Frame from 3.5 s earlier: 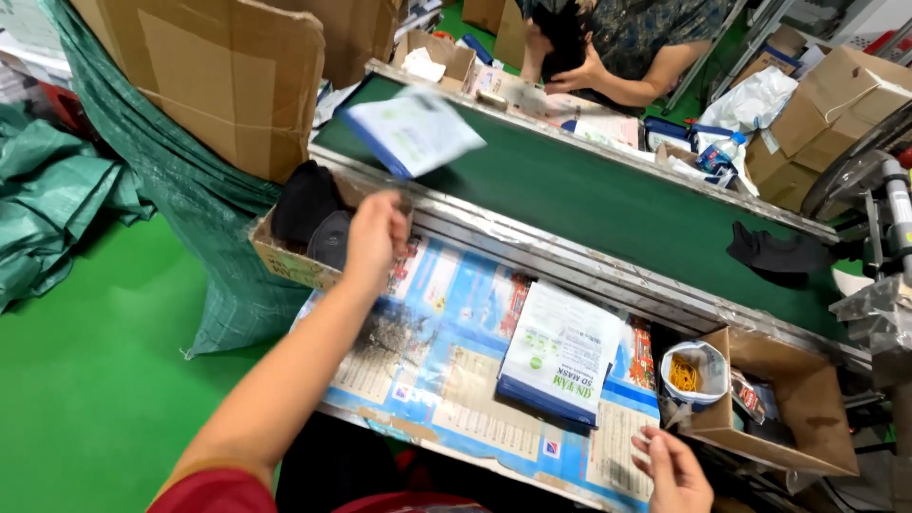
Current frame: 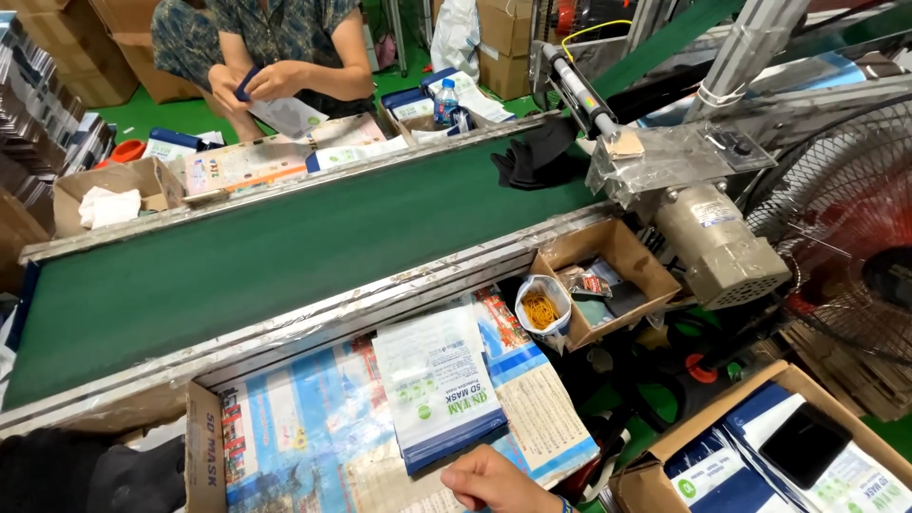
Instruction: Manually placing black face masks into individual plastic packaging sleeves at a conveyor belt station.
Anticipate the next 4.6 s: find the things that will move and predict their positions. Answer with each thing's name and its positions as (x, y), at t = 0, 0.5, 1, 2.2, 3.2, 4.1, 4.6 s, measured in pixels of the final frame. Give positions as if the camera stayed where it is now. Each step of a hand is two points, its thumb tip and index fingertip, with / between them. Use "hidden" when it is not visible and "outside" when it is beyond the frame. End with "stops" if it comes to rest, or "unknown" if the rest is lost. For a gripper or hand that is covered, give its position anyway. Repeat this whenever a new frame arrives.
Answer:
stack of black face masks: (536, 161) (536, 161) (348, 221) outside outside outside outside
right hand: (447, 475)/(477, 504) (462, 322)/(465, 326) (376, 236)/(384, 225) outside/(319, 487) (472, 450)/(466, 439) (466, 422)/(461, 412) (453, 434)/(433, 433)

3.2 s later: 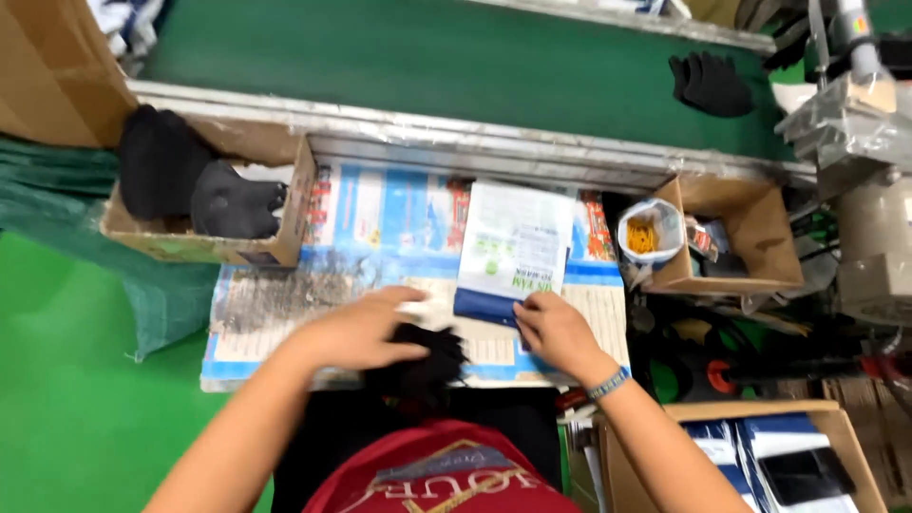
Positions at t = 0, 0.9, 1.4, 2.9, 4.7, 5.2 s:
stack of black face masks: (420, 361) (500, 397) (461, 344) hidden hidden hidden
left hand: (419, 352)/(419, 312) (504, 387)/(512, 363) (460, 317)/(478, 294) (441, 359)/(451, 329) (354, 302)/(345, 279) (372, 321)/(360, 296)
right hand: (519, 318)/(517, 307) (524, 294)/(526, 282) (518, 292)/(501, 282) unknown

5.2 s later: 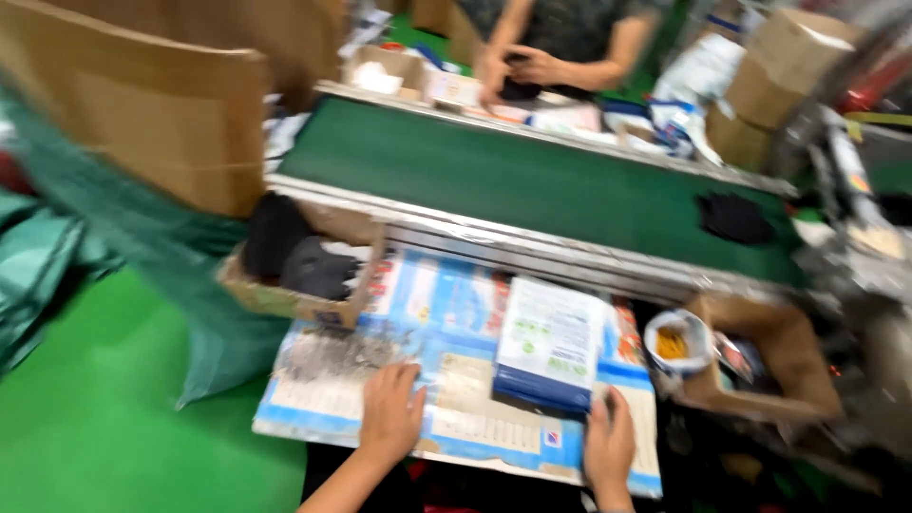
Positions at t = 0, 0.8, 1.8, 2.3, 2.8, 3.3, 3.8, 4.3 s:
stack of black face masks: (734, 218) (734, 218) (734, 218) (734, 218) (540, 196) (536, 198) (466, 358) (453, 371)
right hand: (600, 404)/(614, 390) (581, 400)/(607, 386) (580, 405)/(593, 391) (651, 322)/(674, 296) (556, 215)/(564, 213) (543, 217)/(556, 207) (473, 379)/(470, 350) (445, 396)/(455, 377)

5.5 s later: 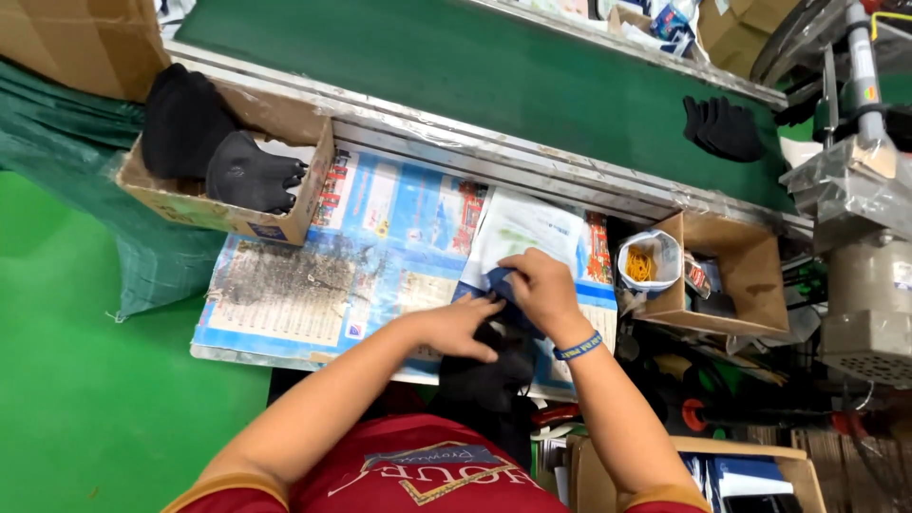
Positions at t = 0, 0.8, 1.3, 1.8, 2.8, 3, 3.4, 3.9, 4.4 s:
stack of black face masks: (484, 373) (442, 292) hidden hidden hidden hidden hidden hidden hidden
white and blue plastic sleeve: (527, 249) (518, 272) (451, 361) (474, 342) (525, 346) (514, 347) outside hidden hidden
left hand: (491, 358)/(497, 305) (458, 288)/(462, 285) (458, 367)/(476, 360) (471, 359)/(472, 327) (475, 372)/(455, 365) (489, 344)/(471, 342) (334, 198)/(343, 189) (351, 299)/(334, 265) (350, 292)/(332, 265)
right hand: (510, 275)/(503, 264) (464, 317)/(468, 274) (451, 359)/(448, 348) unknown

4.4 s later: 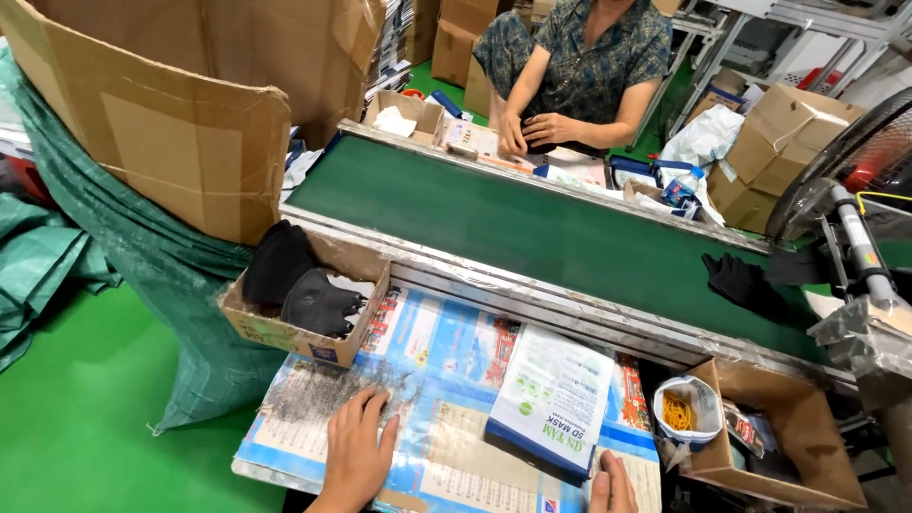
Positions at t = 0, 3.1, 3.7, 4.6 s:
stack of black face masks: (744, 284) (554, 248) (520, 252) (424, 473)
left hand: (396, 423)/(383, 395) (405, 407)/(402, 391) (522, 258)/(499, 220) (427, 508)/(418, 428)
right hand: (604, 473)/(610, 456) (562, 267)/(569, 264) (530, 264)/(543, 252) (422, 496)/(443, 454)

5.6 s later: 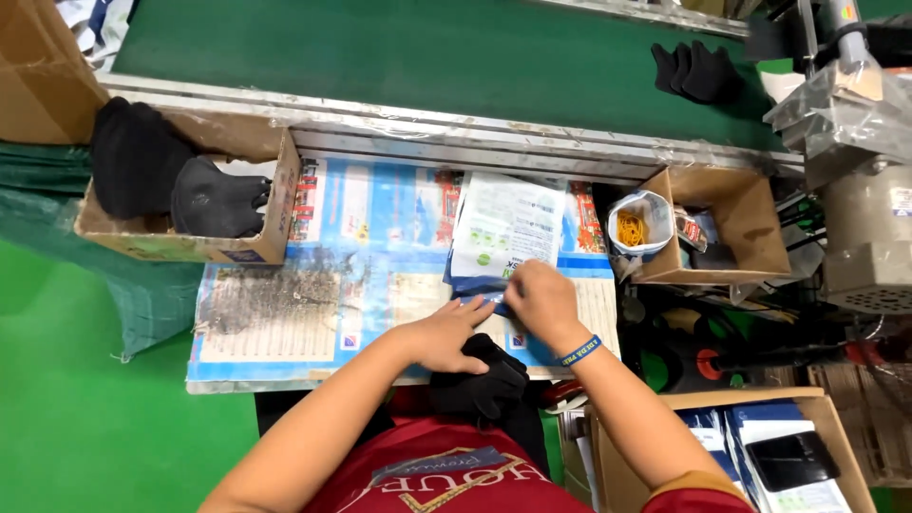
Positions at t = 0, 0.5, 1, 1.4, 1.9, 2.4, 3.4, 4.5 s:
stack of black face masks: (482, 379) (453, 321) (417, 304) hidden hidden hidden hidden hidden
white and blue plastic sleeve: (506, 235) (503, 239) (476, 278) (465, 415) (474, 400) (498, 390) hidden hidden
left hand: (482, 375)/(485, 328) (444, 312)/(461, 290) (430, 302)/(438, 300) (476, 433)/(489, 407) (446, 379)/(438, 360) (475, 372)/(453, 369) (335, 322)/(321, 299) (332, 307)/(322, 295)
right hand: (506, 290)/(512, 287) (511, 281)/(492, 271) (445, 325)/(443, 280) (450, 416)/(436, 353) (479, 363)/(478, 358) (548, 353)/(535, 340) (540, 293)/(564, 275) (526, 297)/(555, 277)

